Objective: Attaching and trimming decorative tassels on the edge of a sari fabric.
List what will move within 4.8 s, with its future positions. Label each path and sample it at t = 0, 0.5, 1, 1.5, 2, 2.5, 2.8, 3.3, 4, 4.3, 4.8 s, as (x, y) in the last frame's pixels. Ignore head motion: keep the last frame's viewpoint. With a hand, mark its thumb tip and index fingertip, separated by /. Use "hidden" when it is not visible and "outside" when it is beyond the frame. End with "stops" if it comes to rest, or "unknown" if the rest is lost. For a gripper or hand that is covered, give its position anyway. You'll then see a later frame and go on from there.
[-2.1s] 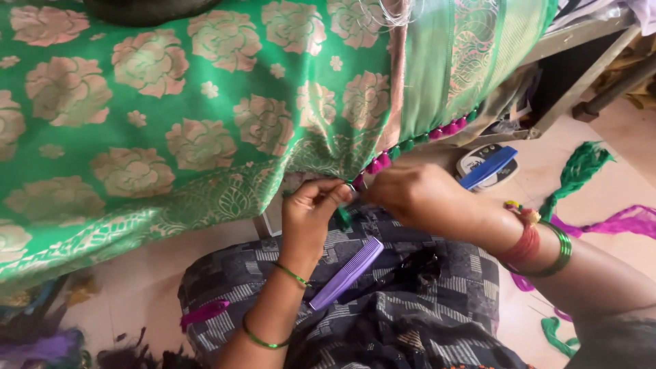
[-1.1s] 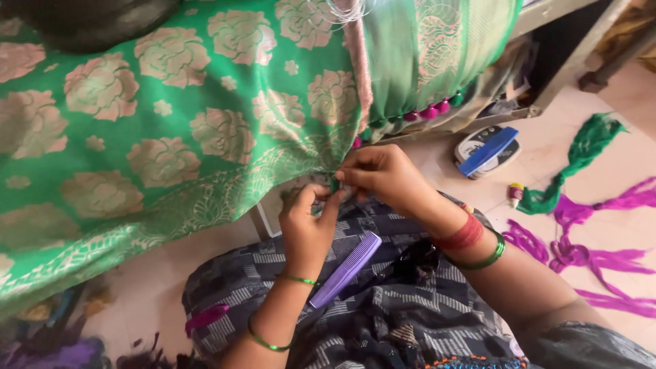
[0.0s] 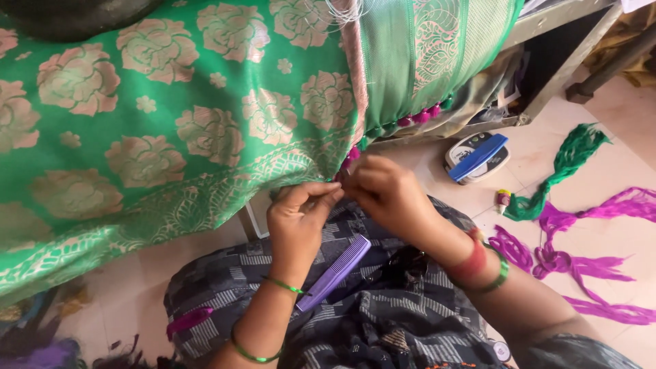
green floral sari: (236, 123) (226, 122) (215, 129) (235, 119) (240, 109) (245, 114) (241, 103) (225, 112) stops
thin silver thread piece: (341, 188) (341, 190) (341, 192) (344, 186) (348, 187) (349, 185) (356, 182) (331, 174) (344, 188) (349, 187) (345, 184)
left hand: (338, 193)/(335, 186) (334, 194)/(333, 190) (334, 195)/(334, 194) (355, 209)/(347, 200) (327, 193)/(333, 180) (331, 177)/(325, 181) (352, 184)/(345, 179) (329, 189)/(327, 190) (333, 192)/(330, 191) (339, 195)/(335, 193) (329, 186)/(321, 188)
right hand: (349, 192)/(351, 184) (351, 194)/(336, 177) (348, 195)/(341, 183) (352, 191)/(357, 187) (367, 197)/(364, 187) (383, 197)/(359, 187) (367, 200)/(360, 186) (338, 186)/(335, 154) (360, 186)/(353, 176) (375, 178)/(376, 170) (368, 189)/(366, 187)

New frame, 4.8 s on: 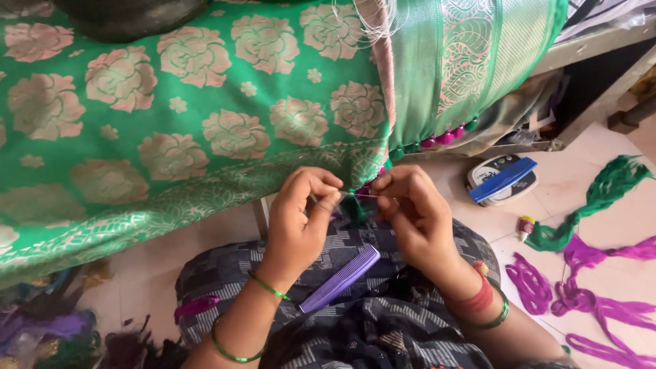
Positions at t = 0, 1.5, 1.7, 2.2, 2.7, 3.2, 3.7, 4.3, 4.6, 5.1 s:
black-handled scissors: (403, 278) (403, 278) (403, 280) (417, 292) (467, 254) (436, 238) (488, 231) (529, 234) (510, 205) (446, 190)
green silk thread bundle: (354, 207) hidden hidden (355, 221) (352, 201) (348, 182) (345, 166) (345, 166) (357, 177) (350, 189)
green floral sari: (251, 118) (270, 96) stops
thin silver thread piece: (358, 194) (340, 165) (356, 162) (356, 164) (356, 165) (350, 169) (364, 172) hidden hidden hidden
left hand: (341, 194)/(333, 196) (344, 181)/(339, 182) (355, 176)/(351, 174) (349, 173)/(343, 175) (351, 175)/(347, 175) (340, 176)/(338, 177) (364, 179)/(368, 186) (384, 189)/(388, 196) (354, 140)/(349, 126) (349, 166)/(358, 165)
right hand: (380, 200)/(379, 199) (464, 189)/(458, 182) (417, 291)/(405, 281) (425, 297)/(420, 271) (486, 292)/(478, 279) (461, 253)/(458, 250) (492, 263)/(496, 253) (539, 273)/(527, 257) (514, 237)/(529, 220) (475, 220)/(493, 188)

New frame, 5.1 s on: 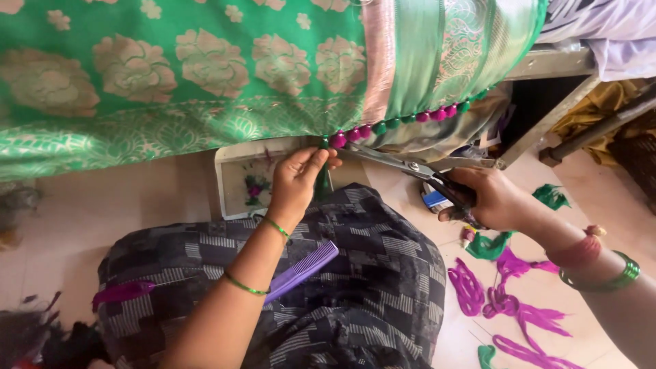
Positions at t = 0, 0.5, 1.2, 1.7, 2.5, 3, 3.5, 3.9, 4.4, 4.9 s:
black-handled scissors: (422, 172) (386, 161) (389, 261) (374, 264) stops
green silk thread bundle: (323, 176) (320, 178) (235, 235) (222, 237) (389, 214) (334, 208) (332, 209) (331, 210) (328, 203) (323, 194)
green floral sari: (251, 67) (251, 67) (251, 67) (251, 67) (266, 90) (252, 95) (246, 99) stops
left hand: (324, 154)/(333, 154) (320, 156)/(330, 159) (227, 228)/(238, 230) (202, 225)/(213, 224) (336, 150)/(344, 144) (309, 149)/(322, 145) (318, 186)/(317, 168) (318, 184)/(317, 170) (328, 183)/(335, 171) (324, 170)/(340, 174)
right hand: (440, 220)/(459, 191) (431, 189)/(427, 172) (429, 272)/(417, 259) (253, 240)/(246, 230) (403, 199)/(404, 193) (351, 184)/(347, 178) (348, 194)/(337, 192) (338, 188)/(333, 187) (361, 171)/(366, 158) (360, 158)/(365, 154)

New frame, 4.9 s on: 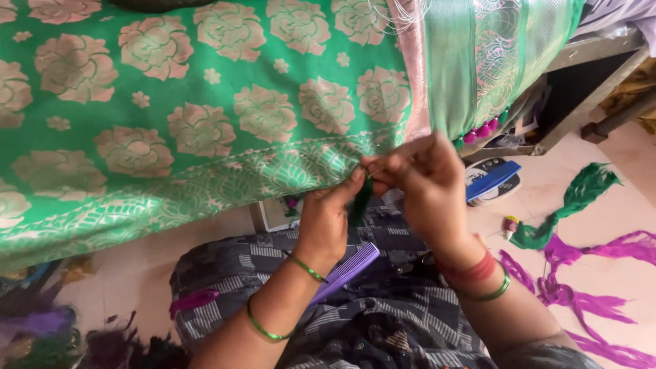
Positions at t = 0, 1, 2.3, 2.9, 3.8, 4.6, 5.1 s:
purple comb: (344, 273) (344, 273) (344, 273) (339, 208) (396, 161) (405, 203) (385, 240)
green silk thread bundle: (361, 198) (430, 169) (344, 181) (342, 179) (344, 193) (348, 194) (349, 185)
green floral sari: (277, 113) (277, 114) (275, 136) (269, 135) (281, 102) (271, 108) (270, 106)
left hand: (358, 174)/(373, 175) (361, 183)/(359, 174) (347, 160)/(346, 164) (344, 154)/(348, 152) (346, 156)/(356, 166) (352, 160)/(358, 169) (350, 163)/(356, 170)
right hand: (394, 158)/(399, 154) (567, 96)/(561, 96) (377, 177)/(362, 183) (365, 212)/(356, 200) (431, 159)/(408, 152) (417, 194)/(399, 200) (409, 240)/(392, 231)

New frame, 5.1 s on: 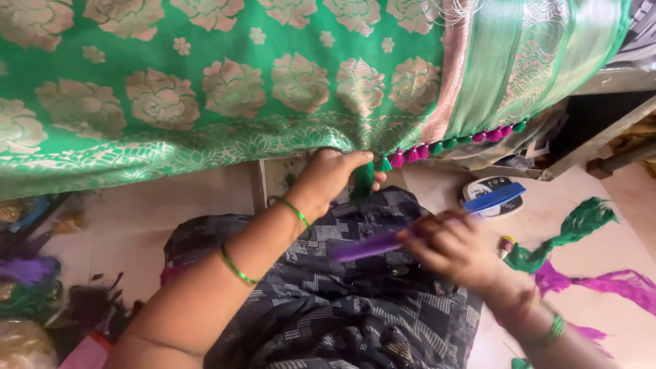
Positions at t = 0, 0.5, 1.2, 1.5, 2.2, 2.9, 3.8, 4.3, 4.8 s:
purple comb: (390, 241) (347, 263) stops
green silk thread bundle: (363, 179) (373, 184) (398, 201) hidden hidden hidden (370, 179) (366, 188) (358, 205)
green floral sari: (302, 82) (296, 87) (286, 85) (291, 85) (289, 85) (295, 83) (303, 81) (306, 76) (280, 70)
thin silver thread piece: hidden hidden hidden hidden outside (438, 212) (387, 210) (376, 186) (366, 166)
left hand: (367, 157)/(371, 165) (373, 188)/(383, 192) (374, 171)/(381, 172) (377, 173)/(379, 172) (377, 166)/(379, 166) (367, 166)/(373, 173) (366, 163)/(371, 168) (375, 163)/(372, 176) (365, 182)/(368, 183)
right hand: (415, 245)/(401, 232) (396, 171)/(383, 179) (432, 163)/(428, 158) (467, 2)/outside outside (455, 226)/(447, 230) (405, 236)/(395, 195) (438, 218)/(432, 174) (374, 163)/(367, 157)

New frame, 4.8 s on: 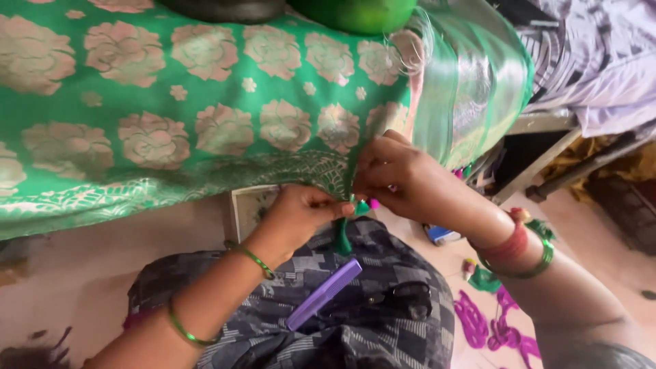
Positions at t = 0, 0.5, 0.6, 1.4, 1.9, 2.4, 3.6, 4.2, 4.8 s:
green silk thread bundle: (343, 234) (337, 234) (336, 234) (327, 234) (327, 231) (328, 228) (331, 229) hidden hidden
green floral sari: (272, 113) (244, 111) (247, 111) (264, 120) (279, 120) (262, 114) (285, 114) (280, 119) (285, 123)
thin silver thread piece: (352, 198) (349, 205) (349, 206) (346, 216) (346, 214) (347, 212) (358, 211) (352, 204) (360, 207)
left hand: (350, 212)/(351, 213) (332, 198)/(334, 197) (327, 195)/(329, 188) (339, 208)/(338, 208) (343, 205)/(343, 200) (335, 205)/(338, 204) (345, 209)/(345, 208) (350, 204)/(342, 205) (364, 216)/(358, 214)
right hand: (362, 194)/(355, 189) (319, 189)/(316, 183) (327, 179)/(323, 175) (371, 240)/(358, 230) (347, 189)/(343, 186) (353, 208)/(354, 195) (366, 195)/(366, 192) (358, 199)/(354, 202) (370, 207)/(376, 204)

